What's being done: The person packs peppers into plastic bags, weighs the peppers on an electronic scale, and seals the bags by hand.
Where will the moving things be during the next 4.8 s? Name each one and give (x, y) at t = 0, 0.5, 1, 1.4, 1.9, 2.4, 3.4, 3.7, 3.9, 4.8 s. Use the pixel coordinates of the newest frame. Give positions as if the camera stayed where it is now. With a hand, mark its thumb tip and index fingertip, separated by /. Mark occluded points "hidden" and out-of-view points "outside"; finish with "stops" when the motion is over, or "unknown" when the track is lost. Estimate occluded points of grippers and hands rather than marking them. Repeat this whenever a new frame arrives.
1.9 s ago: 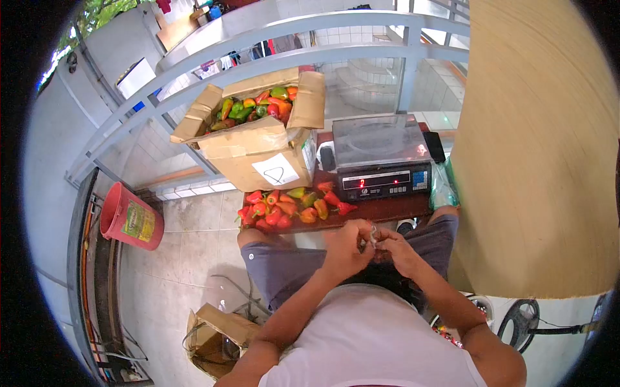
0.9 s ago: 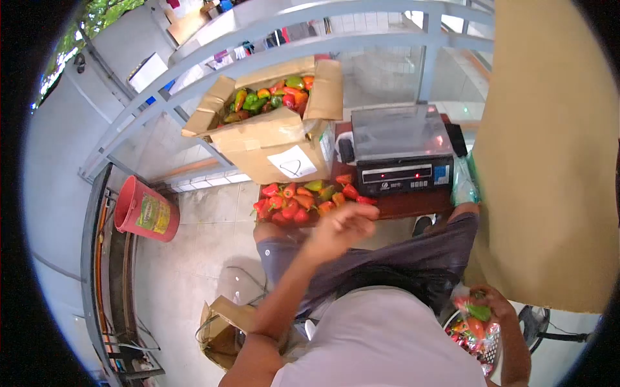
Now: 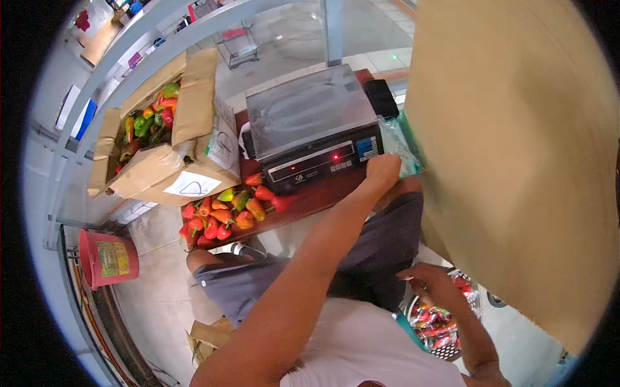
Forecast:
clear plastic bag: hidden (396, 146) (404, 149) (349, 190) (265, 245) (293, 270) (305, 285) (267, 285) (260, 288) (259, 304)
left hand: (396, 171)/(393, 168) (396, 166)/(394, 168) (384, 129)/(388, 131) (294, 206)/(307, 204) (247, 249)/(230, 224) (191, 268)/(231, 241) (280, 274)/(278, 260) (248, 277)/(243, 263) (248, 278)/(243, 266) (233, 285)/(235, 288)
right hand: (418, 283)/(403, 276) (414, 203)/(412, 191) (393, 177)/(401, 156) (377, 198)/(363, 164) (307, 252)/(291, 246) (348, 232)/(335, 225) (294, 274)/(284, 241) (275, 263)/(273, 256) (254, 270)/(254, 260) (241, 286)/(247, 279)

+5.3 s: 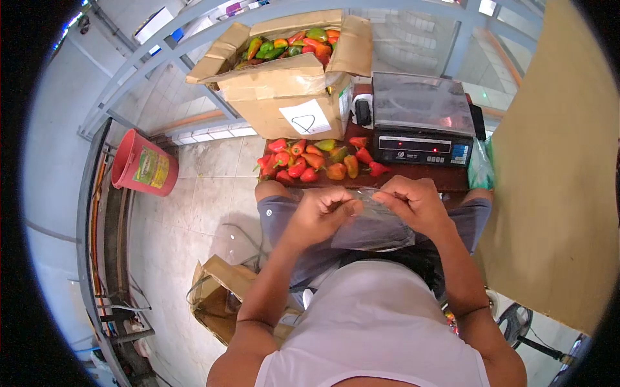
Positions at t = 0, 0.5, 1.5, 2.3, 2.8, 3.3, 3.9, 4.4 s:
clear plastic bag: (373, 224) (380, 220) (370, 204) (387, 198) (392, 198) (390, 182) (446, 199) (461, 190)
left hand: (356, 205)/(352, 213) (367, 208)/(358, 222) (376, 219)/(356, 220) (375, 206)/(366, 197) (371, 200)/(371, 188) (381, 207)/(388, 195) (325, 77)/(331, 71) (294, 38)/(294, 39)
right hand: (377, 197)/(384, 196) (380, 202)/(385, 200) (396, 198)/(392, 204) (412, 188)/(417, 176) (409, 189)/(412, 173) (408, 203)/(402, 194) (457, 210)/(459, 204) (471, 201)/(473, 195)

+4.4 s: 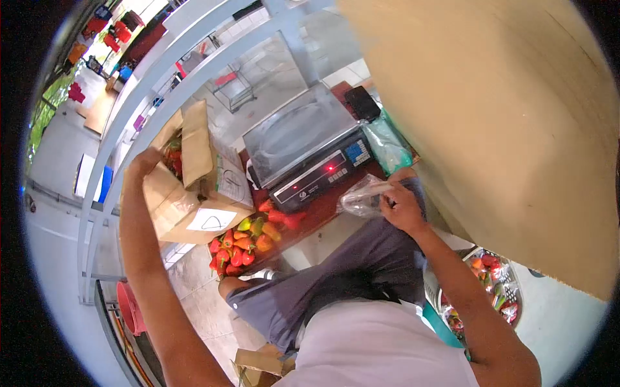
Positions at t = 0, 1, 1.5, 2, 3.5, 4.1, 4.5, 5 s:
clear plastic bag: (364, 197) (408, 243) (432, 273) (479, 281) (309, 193) (299, 204) (246, 124) (278, 132)
handful of green and red peppers: hidden hidden hidden hidden (298, 223) (304, 210) (264, 130) (284, 141)
left hand: (162, 163)/(164, 161) (178, 180)/(176, 178) (175, 182)/(175, 178) (177, 189)/(178, 187) (276, 228)/(291, 203) (277, 223)/(281, 206) (153, 171)/(154, 158) (183, 171)/(185, 152)
right hand: (383, 200)/(381, 192) (431, 260)/(424, 251) (449, 276)/(451, 276) (491, 286)/(493, 284) (311, 225)/(298, 194) (303, 220)/(294, 192) (240, 141)/(228, 103) (288, 139)/(278, 122)

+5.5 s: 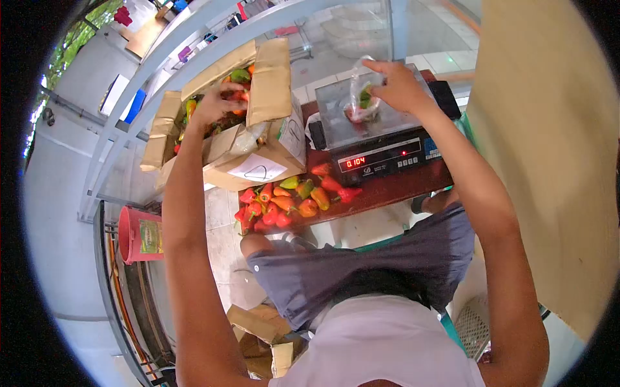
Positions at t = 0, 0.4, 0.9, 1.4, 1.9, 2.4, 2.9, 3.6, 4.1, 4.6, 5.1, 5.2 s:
clear plastic bag: (363, 95) (356, 99) (363, 105) (361, 106) (373, 127) (381, 127) (380, 125) (399, 152) (372, 270) (384, 297) (401, 322) (396, 280)
handful of green and red peppers: (361, 104) (362, 116) (364, 121) (360, 124) (362, 126) (362, 126) (362, 126) (394, 173) (382, 302) (384, 304) (407, 332) (397, 288)
handful of orange and red peppers: (239, 97) (214, 60) (351, 89) (360, 114) (379, 122) (385, 123) (385, 121) (405, 146) (374, 290) (381, 292) (383, 296) (391, 266)
left hand: (243, 106)/(244, 89) (186, 70)/(207, 52) (345, 86)/(342, 78) (305, 117)/(307, 100) (298, 240)/(297, 233) (376, 130)/(385, 122) (355, 144)/(371, 121) (401, 114)/(390, 109) (330, 190)/(329, 186) (351, 276)/(335, 273) (380, 285)/(381, 273) (349, 256)/(343, 254)
right hand: (370, 89)/(363, 62) (354, 95)/(344, 60) (361, 101)/(350, 61) (380, 103)/(368, 67) (460, 203)/(462, 193) (451, 194)/(452, 189) (451, 194)/(452, 190) (413, 187)/(451, 141) (363, 277)/(364, 277) (379, 290)/(378, 280) (415, 300)/(405, 289) (397, 249)/(399, 247)

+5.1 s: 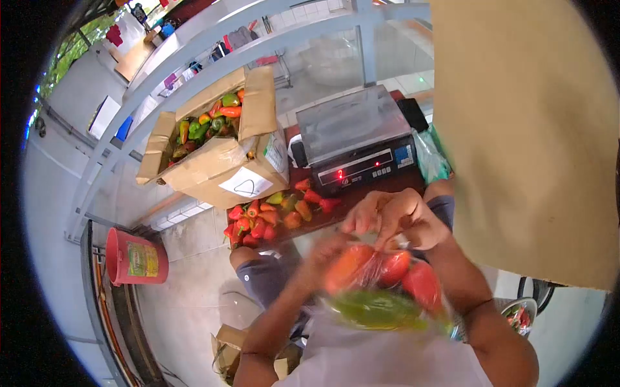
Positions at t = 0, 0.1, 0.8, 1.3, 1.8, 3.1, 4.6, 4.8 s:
clear plastic bag: (383, 285) (374, 256) (375, 259) (365, 222) (368, 217) (492, 302) hidden hidden
handful of green and red peppers: (392, 305) (378, 271) (396, 264) hidden hidden (487, 305) hidden hidden
handful of orange and red peppers: (363, 267) (369, 246) (353, 261) hidden hidden (493, 290) hidden hidden
left hand: (360, 262)/(360, 253) (331, 239)/(325, 240) (336, 235)/(337, 230) (362, 218)/(360, 213) (373, 221)/(367, 211) (386, 255)/(387, 245) (329, 261)/(328, 256) (331, 259)/(330, 254)
right hand: (386, 248)/(377, 241) (371, 227)/(373, 225) (358, 230)/(331, 198) (373, 217)/(370, 208) (379, 219)/(378, 219) (503, 306)/(494, 291) (428, 160)/(432, 158) (431, 161)/(436, 159)

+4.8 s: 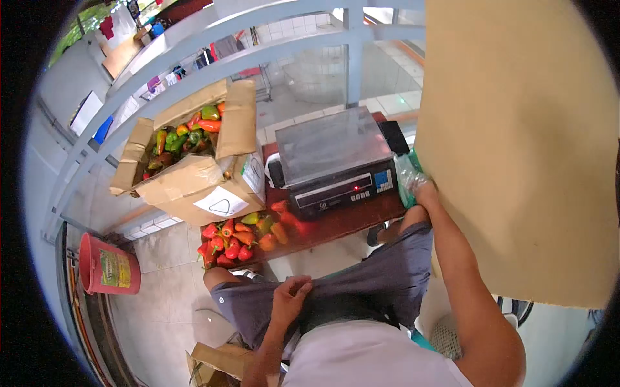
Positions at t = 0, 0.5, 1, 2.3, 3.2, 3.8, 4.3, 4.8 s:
clear plastic bag: (411, 175) (410, 178) (409, 179) (328, 240) (331, 270) (353, 265) (332, 226) (337, 216)
left hand: (309, 285)/(308, 279) (305, 288)/(305, 281) (301, 285)/(300, 279) (284, 257)/(295, 261) (296, 262)/(302, 262) (321, 260)/(318, 257) (328, 278)/(328, 276) (318, 275)/(313, 279)
right hand: (411, 184)/(415, 183) (408, 190)/(414, 187) (418, 191)/(419, 188) (365, 230)/(359, 231) (346, 233)/(347, 236) (339, 250)/(342, 243) (335, 258)/(333, 249) (338, 258)/(334, 250)

